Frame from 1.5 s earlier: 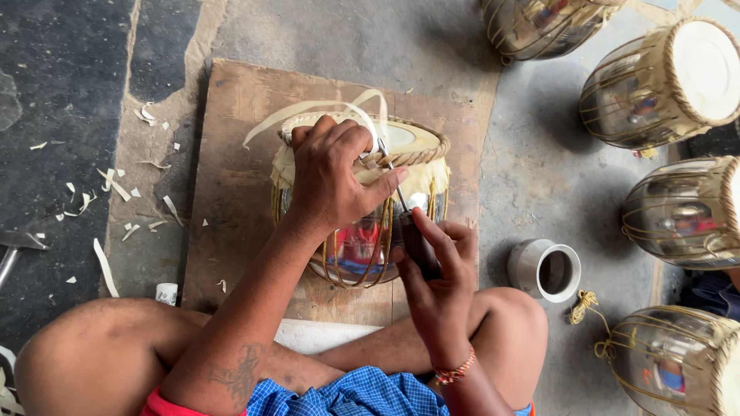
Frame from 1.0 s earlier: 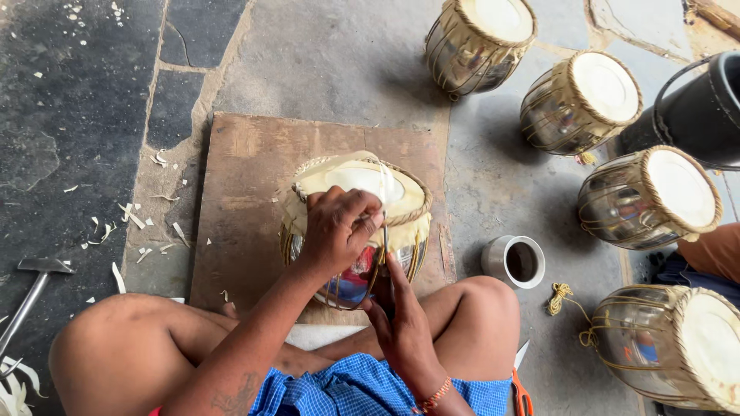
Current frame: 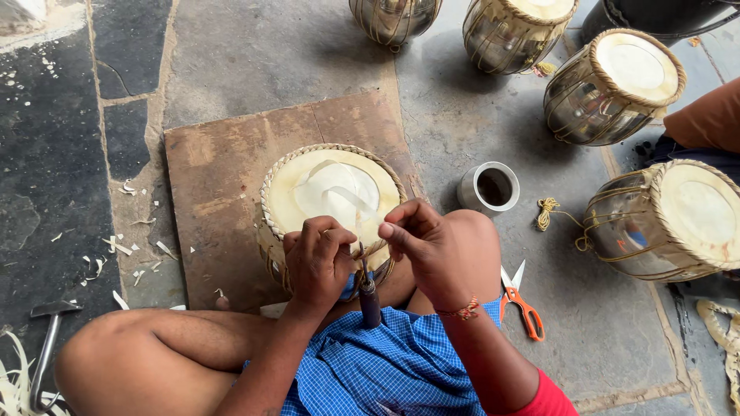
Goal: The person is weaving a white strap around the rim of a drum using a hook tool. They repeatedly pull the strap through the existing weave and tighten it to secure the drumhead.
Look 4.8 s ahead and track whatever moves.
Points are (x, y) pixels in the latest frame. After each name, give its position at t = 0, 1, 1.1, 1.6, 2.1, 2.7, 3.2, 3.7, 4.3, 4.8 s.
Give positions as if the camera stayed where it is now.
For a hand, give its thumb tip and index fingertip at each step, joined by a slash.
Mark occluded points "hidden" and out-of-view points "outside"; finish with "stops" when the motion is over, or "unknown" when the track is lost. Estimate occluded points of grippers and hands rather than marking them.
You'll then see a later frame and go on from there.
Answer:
white strap: (347, 199) (349, 207) (351, 206) (339, 225) (331, 220) (336, 222) (336, 219) (336, 219) (338, 216) (340, 225)
left hand: (354, 239)/(351, 231) (370, 257)/(367, 246) (371, 259)/(367, 243) (369, 257)/(368, 246) (360, 252)/(353, 245) (362, 251)/(356, 244) (358, 250)/(353, 243) (363, 248)/(356, 239) stops
right hand: (385, 229)/(386, 221) (381, 260)/(388, 212) (382, 256)/(391, 206) (376, 265)/(386, 203) (391, 257)/(392, 223) (377, 255)/(370, 239) (380, 253)/(373, 239) (372, 253)/(368, 240) (372, 252)/(369, 240) (372, 251)/(375, 243)

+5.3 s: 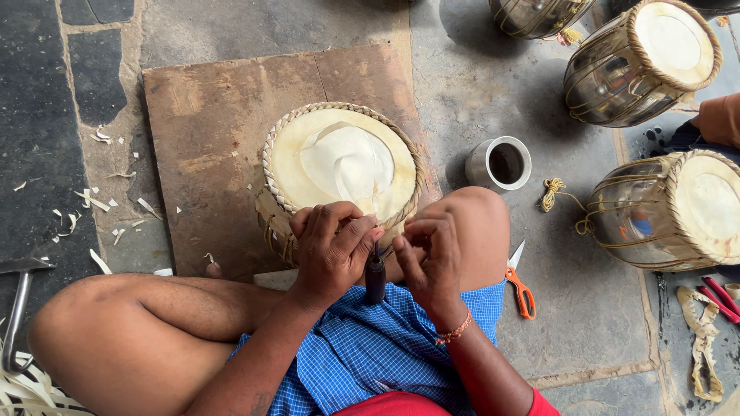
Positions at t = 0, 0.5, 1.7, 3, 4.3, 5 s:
metal drum with hide head and braided rim: (340, 181) (328, 165) (337, 171) (329, 158) (337, 180) (332, 186)
wooden-handled hook awl: (375, 275) (359, 203) (373, 302) stops
white strap: (353, 185) (340, 77) (367, 190) (369, 188) (365, 207) (346, 185)
left hand: (382, 230)/(375, 218) (345, 137)/(340, 119) (363, 176)/(364, 168) (354, 155)/(341, 140) (349, 175)/(338, 157) (337, 167)/(325, 158)
right hand: (391, 242)/(404, 232) (359, 236)/(354, 204) (380, 275)/(387, 269) (369, 214)/(394, 218) (365, 227)/(386, 235) (389, 246)/(383, 262)

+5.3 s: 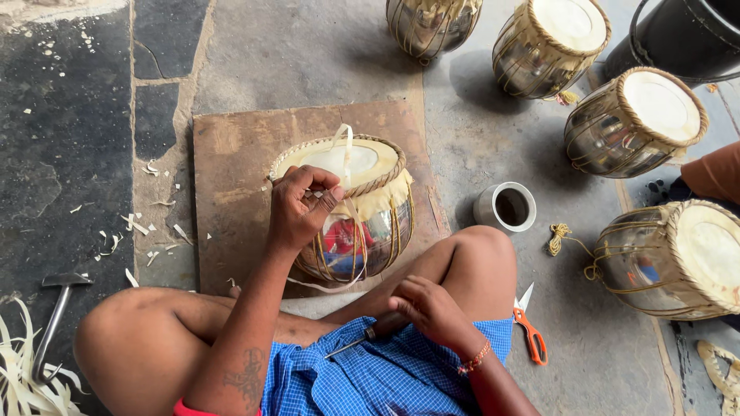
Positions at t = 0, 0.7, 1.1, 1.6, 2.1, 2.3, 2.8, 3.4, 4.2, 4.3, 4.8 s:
metal drum with hide head and braided rim: (343, 208) (349, 191) (334, 209) (331, 219) (327, 225) (329, 226) (329, 219) (332, 217) (344, 226) (348, 220) (344, 219)
wooden-handled hook awl: (379, 329) (422, 288) (449, 261) (404, 260) (382, 262) (379, 261) (364, 235) (395, 281) stops
white strap: (350, 202) (341, 157) (337, 135) (331, 149) (328, 141) (332, 134) (327, 123) (446, 185) (386, 235) (380, 216) (361, 187)
left hand: (340, 191)/(333, 186) (359, 183)/(345, 177) (339, 184)/(327, 182) (349, 195)/(333, 191) (362, 212)/(330, 194) (359, 207)/(329, 192) (360, 195)/(337, 185) (369, 216)/(369, 212) (363, 220)/(354, 215) (365, 219)/(351, 215) (357, 205)/(351, 204)
right hand: (389, 304)/(400, 303) (399, 334)/(390, 313) (460, 289)/(457, 251) (405, 277)/(407, 245) (397, 267)/(383, 248) (396, 264)/(378, 247) (361, 253)/(370, 219) (437, 206)/(395, 205) (431, 246)/(423, 244) (396, 219)/(393, 213) (403, 209)/(406, 187)

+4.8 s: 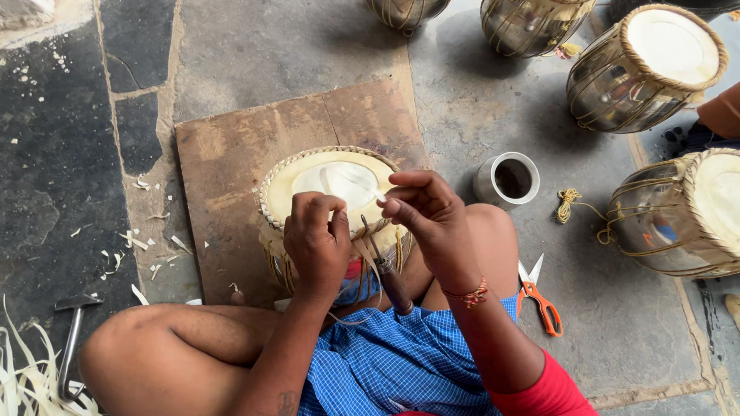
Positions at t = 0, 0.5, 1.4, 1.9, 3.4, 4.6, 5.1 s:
metal drum with hide head and braided rim: (334, 220) (334, 221) (335, 221) (334, 221) (331, 215) (342, 232) (333, 224)
wooden-handled hook awl: (390, 280) (390, 280) (390, 280) (390, 280) (381, 267) hidden (390, 293)
white strap: (347, 185) (352, 207) (343, 202) (342, 200) (335, 160) (396, 261) (380, 237)
left hand: (346, 204)/(340, 203) (373, 230)/(373, 210) (359, 223)/(347, 224) (356, 223)/(345, 221) (361, 213)/(350, 194) (367, 231)/(364, 222) (366, 229)/(352, 218)
right hand: (393, 205)/(395, 180) (375, 236)/(374, 181) (387, 226)/(392, 189) (390, 225)/(388, 199) (376, 277)/(376, 249) (424, 336)/(422, 315) (391, 235)/(402, 235)

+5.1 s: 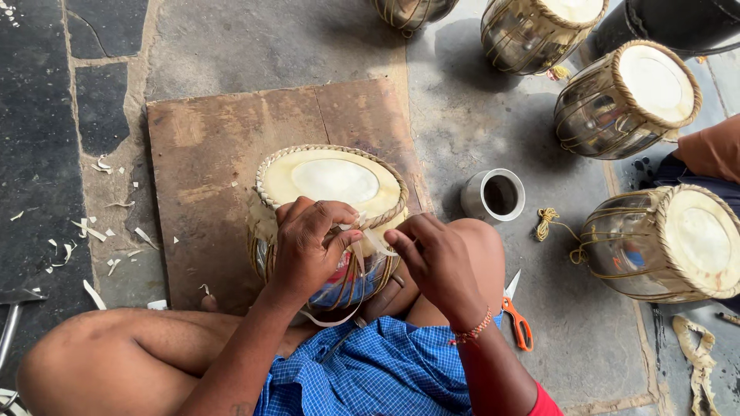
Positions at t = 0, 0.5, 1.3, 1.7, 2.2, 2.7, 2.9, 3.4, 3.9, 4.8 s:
metal drum with hide head and braided rim: (330, 224) (334, 205) (321, 209) (306, 181) (317, 179) (318, 188) (300, 189) (294, 183) (286, 170) (302, 168)
wooden-handled hook awl: (382, 300) (373, 306) (362, 313) (368, 329) (560, 227) (545, 188) (569, 159) (349, 172) (312, 150) (319, 212)
white strap: (375, 240) (386, 249) (391, 248) (393, 240) (378, 288) (374, 288) (359, 289) (337, 273) stops
left hand: (363, 232)/(351, 220) (366, 226)/(362, 208) (349, 201)/(339, 181) (327, 189)/(321, 180) (322, 261)/(327, 245) (330, 272)/(318, 250) (311, 240)/(304, 227) (308, 242)/(304, 220) (309, 189)/(304, 177) (297, 205)/(295, 194)
right hand: (388, 240)/(397, 241) (391, 274)/(401, 274) (387, 298)/(378, 281) (394, 329)/(380, 307) (559, 238)/(575, 216) (540, 194)/(566, 176) (563, 170)/(605, 155) (361, 133)/(365, 125) (305, 71)/(293, 69) (344, 182)/(349, 189)

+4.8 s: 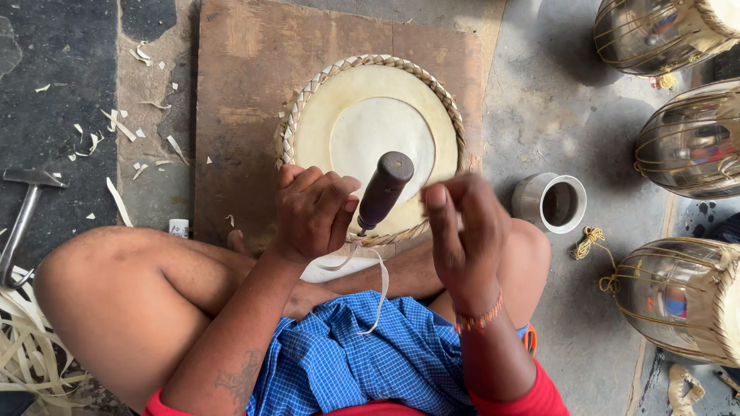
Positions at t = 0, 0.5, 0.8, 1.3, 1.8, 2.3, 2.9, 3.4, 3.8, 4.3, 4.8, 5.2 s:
metal drum with hide head and braided rim: (370, 153) (376, 174) (368, 189) (375, 199) (375, 199) (375, 199) (375, 199) (375, 199) (375, 199) (375, 199) (371, 200) (385, 187)
wooden-handled hook awl: (382, 194) (382, 194) (382, 194) (382, 194) (382, 194) (382, 194) (382, 194) (382, 194) (382, 194) (382, 194) (417, 177) (435, 167)
white strap: (380, 277) (332, 273) (332, 285) (343, 322) (333, 304) (334, 306) (335, 295) (341, 294) (337, 294) (342, 285) (364, 313) (392, 297)
left hand: (358, 196)/(357, 182) (357, 213)/(357, 197) (348, 219)/(346, 202) (336, 262)/(337, 280) (364, 311)/(366, 306) (343, 276)/(344, 269) (343, 263)/(341, 260) (355, 268)/(351, 273) (358, 270)/(354, 266) (356, 269)/(353, 261) (372, 269)/(395, 252) (405, 259)/(425, 251)
right hand: (424, 190)/(423, 194) (332, 278)/(338, 279) (320, 304)/(318, 298) (365, 328)/(360, 330) (362, 319)/(356, 304) (370, 306)/(376, 297) (365, 301)/(369, 293) (369, 287)/(368, 264) (369, 272)/(372, 267) (395, 251)/(438, 214) (472, 133)/(425, 112) (472, 122)/(462, 88)

